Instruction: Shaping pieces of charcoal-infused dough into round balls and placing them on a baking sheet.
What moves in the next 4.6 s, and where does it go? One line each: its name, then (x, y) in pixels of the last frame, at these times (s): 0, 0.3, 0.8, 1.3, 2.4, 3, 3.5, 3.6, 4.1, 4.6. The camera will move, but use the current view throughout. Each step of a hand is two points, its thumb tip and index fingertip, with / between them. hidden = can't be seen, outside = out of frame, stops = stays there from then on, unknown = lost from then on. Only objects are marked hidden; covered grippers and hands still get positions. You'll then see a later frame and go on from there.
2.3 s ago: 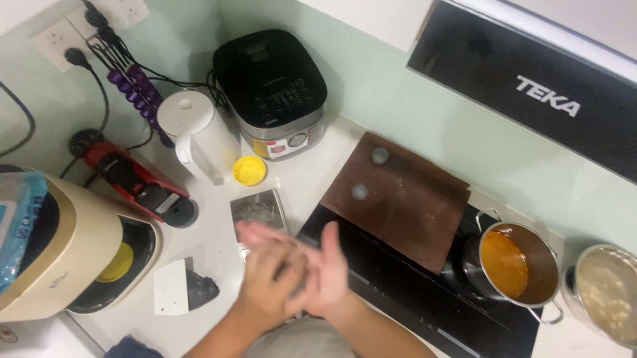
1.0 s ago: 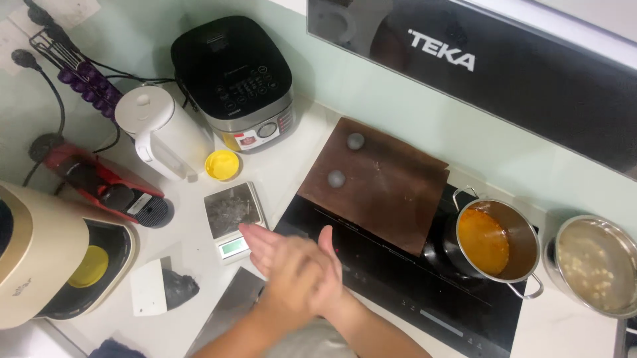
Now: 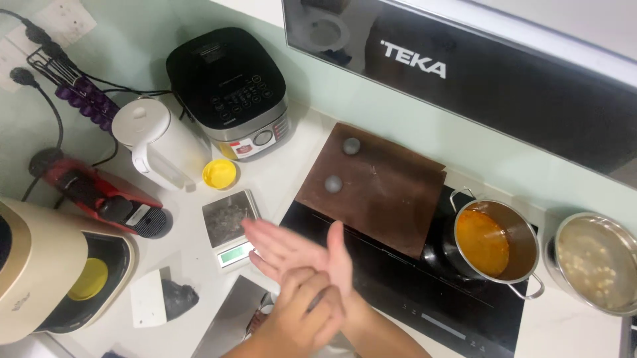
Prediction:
dark gray dough ball: (317, 299) (310, 292) (304, 282) (299, 272) (312, 282) (303, 277) (317, 278) (319, 274) (327, 255) (365, 245)
left hand: (327, 314)/(330, 299) (332, 290)/(329, 280) (328, 276)/(319, 271) (313, 264)/(305, 251) (332, 288)/(330, 283) (325, 286)/(320, 278) (338, 278)/(334, 271) (319, 277)/(315, 264) (333, 280)/(326, 228) (366, 259)/(370, 243)
right hand: (345, 218)/(255, 223) (344, 216)/(253, 224) (332, 224)/(244, 230) (344, 221)/(258, 226) (360, 211)/(275, 211) (348, 212)/(264, 217) (340, 208)/(259, 216) (348, 211)/(269, 216) (361, 207)/(291, 212) (394, 217)/(353, 228)

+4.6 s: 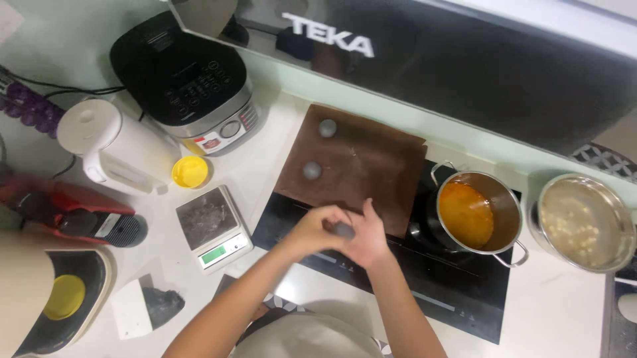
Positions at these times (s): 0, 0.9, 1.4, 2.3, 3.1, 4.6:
dark gray dough ball: (342, 231) (341, 179) stops
white dough scraper: (131, 309) (131, 309) (104, 298) (91, 324) outside (79, 315)
left hand: (344, 245)/(348, 228) (200, 251)/(191, 246) (136, 298)/(125, 296) (123, 321)/(118, 318) outside (191, 212)/(187, 204)
right hand: (370, 198)/(329, 214) (378, 224)/(396, 210) (163, 286)/(152, 275) (187, 222)/(173, 202) (152, 302)/(126, 259) (223, 226)/(209, 219)

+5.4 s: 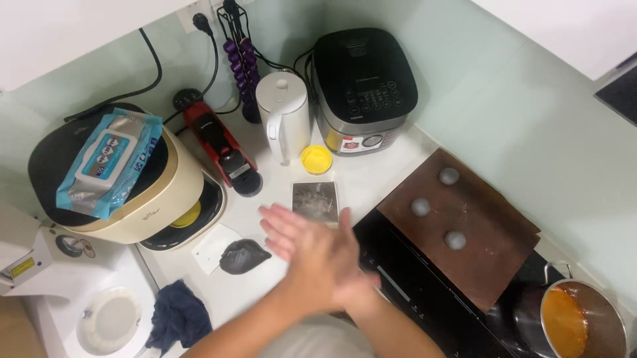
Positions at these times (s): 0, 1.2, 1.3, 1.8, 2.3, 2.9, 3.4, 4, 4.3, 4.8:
dark gray dough ball: hidden hidden (327, 284) (327, 283) (327, 282) (310, 281) (316, 288) (313, 284) (312, 282) (310, 273)
left hand: (364, 277)/(353, 250) (340, 284)/(344, 266) (340, 296)/(341, 280) (341, 274)/(338, 267) (347, 291)/(343, 290) (329, 273)/(325, 266) (334, 291)/(327, 275) (331, 287)/(325, 277) (333, 281)/(326, 269) (343, 279)/(335, 265)
right hand: (357, 205)/(286, 200) (358, 211)/(273, 211) (371, 209)/(284, 207) (359, 222)/(275, 217) (369, 219)/(282, 216) (355, 219)/(267, 214) (360, 214)/(269, 208) (364, 215)/(277, 206) (361, 213)/(275, 207) (360, 208)/(269, 204)

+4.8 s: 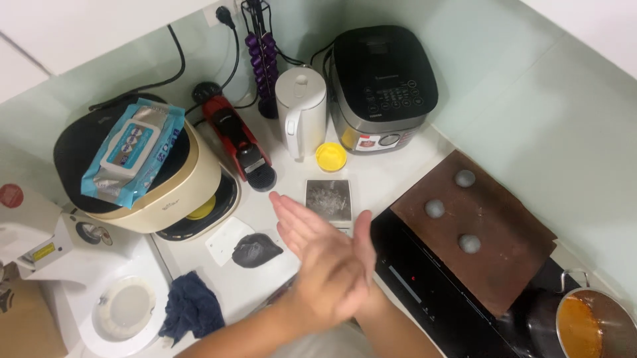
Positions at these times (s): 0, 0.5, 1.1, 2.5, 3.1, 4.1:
dark gray dough ball: (327, 269) (325, 260) (338, 269) (337, 263) hidden (364, 281)
left hand: (358, 277)/(351, 262) (347, 261)/(345, 256) (359, 290)/(361, 276) (361, 280)/(358, 263) (367, 282)/(361, 268) (373, 288)/(371, 275)
right hand: (377, 206)/(285, 200) (368, 210)/(280, 207) (375, 214)/(283, 208) (377, 215)/(294, 210) (388, 213)/(294, 210) (416, 219)/(323, 206)

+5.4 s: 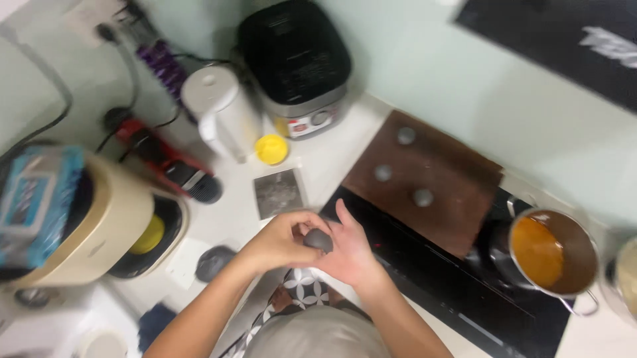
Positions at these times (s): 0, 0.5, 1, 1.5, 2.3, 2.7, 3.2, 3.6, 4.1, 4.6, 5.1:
dark gray dough ball: (317, 240) (427, 160) (428, 150) stops
dark gray dough piece: hidden hidden hidden hidden hidden hidden (241, 214) (273, 188) stops
charcoal dough lump: (214, 263) (214, 263) (214, 263) (214, 263) (196, 255) (213, 249) (190, 251) (168, 253) (168, 253) (180, 256) (199, 262)
white dough scraper: (185, 263) (179, 266) (173, 269) (167, 272) (178, 250) (199, 240) (195, 245) (205, 278) (170, 295) (194, 260) (236, 222)
left hand: (317, 255)/(326, 235) (427, 171)/(432, 156) (422, 172)/(421, 162) (182, 267)/(166, 274) (199, 263)/(167, 258) (211, 258)/(199, 250) (199, 247)/(202, 242) (212, 279)/(201, 284) (171, 298)/(160, 308) (196, 265)/(184, 267) (230, 227)/(224, 214)
right hand: (343, 200)/(298, 217) (468, 249)/(423, 243) (449, 252)/(415, 251) (256, 262)/(254, 262) (218, 259)/(211, 242) (229, 250)/(225, 239) (231, 217)/(227, 200) (227, 228)/(218, 203) (209, 259)/(202, 220) (215, 252)/(210, 241) (278, 202)/(279, 193)

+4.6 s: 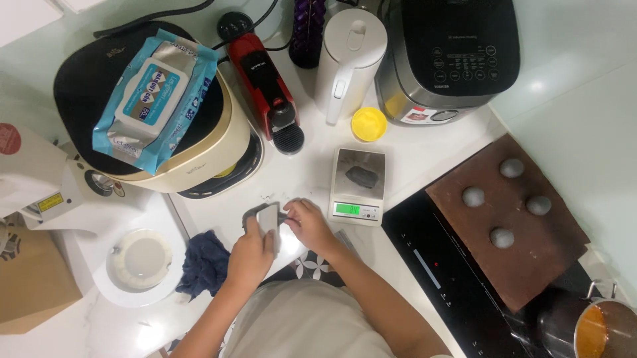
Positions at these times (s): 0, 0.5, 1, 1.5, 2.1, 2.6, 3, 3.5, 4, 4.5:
dark gray dough piece: (361, 177) (361, 177) (361, 177) (361, 177) (361, 177) (361, 177) (362, 170) (372, 205) (388, 260) (409, 307)
charcoal dough lump: (257, 216) (264, 223) (264, 223) (257, 222) (269, 217) (275, 226) stops
white dough scraper: (268, 225) (321, 204) (376, 178) (247, 189) (254, 208) (265, 201) (246, 222) stops
left hand: (271, 232)/(257, 228) (323, 211)/(316, 193) (371, 189)/(371, 173) (242, 203)/(236, 194) (253, 211)/(242, 214) (275, 208)/(260, 194) (360, 175)/(368, 169) (414, 259)/(417, 233) (403, 271)/(409, 243) (435, 327)/(450, 322)
right hand: (286, 222)/(286, 209) (367, 197)/(372, 189) (377, 190)/(382, 187) (277, 221)/(272, 212) (277, 225)/(271, 211) (335, 204)/(328, 191) (370, 207)/(365, 194) (435, 197)/(367, 187) (481, 240)/(392, 203) (496, 252)/(406, 210)

